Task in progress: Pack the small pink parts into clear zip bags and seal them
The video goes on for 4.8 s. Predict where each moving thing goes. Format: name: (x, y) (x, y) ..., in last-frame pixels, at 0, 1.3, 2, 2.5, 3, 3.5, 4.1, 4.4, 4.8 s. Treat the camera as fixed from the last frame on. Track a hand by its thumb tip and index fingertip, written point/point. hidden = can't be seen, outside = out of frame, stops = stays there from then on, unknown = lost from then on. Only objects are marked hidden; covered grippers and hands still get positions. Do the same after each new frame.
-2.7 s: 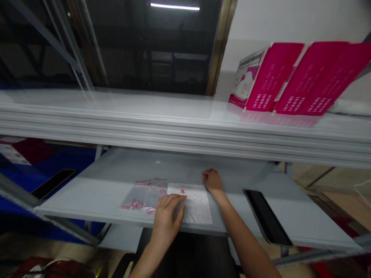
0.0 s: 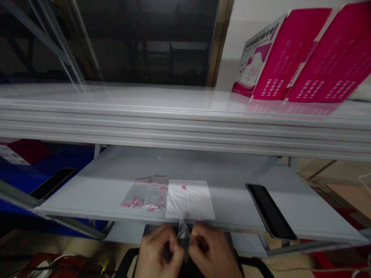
small clear zip bag: (184, 234) (175, 227) (177, 220) (175, 223) (176, 220) (173, 223) stops
left hand: (173, 242)/(175, 255) (184, 227)/(176, 207) (183, 220)/(178, 202) (182, 221)/(177, 203) (182, 220)/(176, 202) (180, 221)/(174, 203) stops
right hand: (193, 246)/(197, 251) (187, 187)/(185, 190) (184, 206)/(180, 205) (187, 186)/(183, 187) (185, 193)/(181, 192) (186, 184)/(182, 187) (179, 193)/(179, 193) (186, 196)/(181, 196) (186, 193)/(185, 193)

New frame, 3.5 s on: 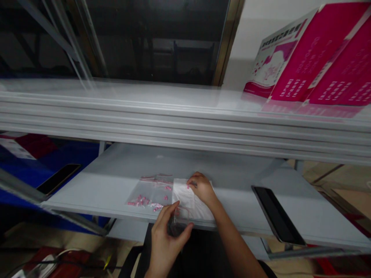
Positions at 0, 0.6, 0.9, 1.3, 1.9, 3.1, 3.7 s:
small clear zip bag: (179, 222) (180, 221) (181, 220) (179, 221) (192, 222) (207, 238) (207, 237)
left hand: (186, 221)/(180, 203) (186, 220)/(180, 203) (188, 219)/(182, 203) (185, 220)/(180, 203) (201, 226)/(193, 198) (192, 225)/(192, 234) (204, 224)/(207, 230)
right hand: (191, 184)/(187, 186) (185, 193)/(185, 192) (193, 196)/(188, 196) (192, 193)/(190, 193) (202, 222)/(202, 225) (219, 222)/(222, 223) (212, 223)/(212, 229)

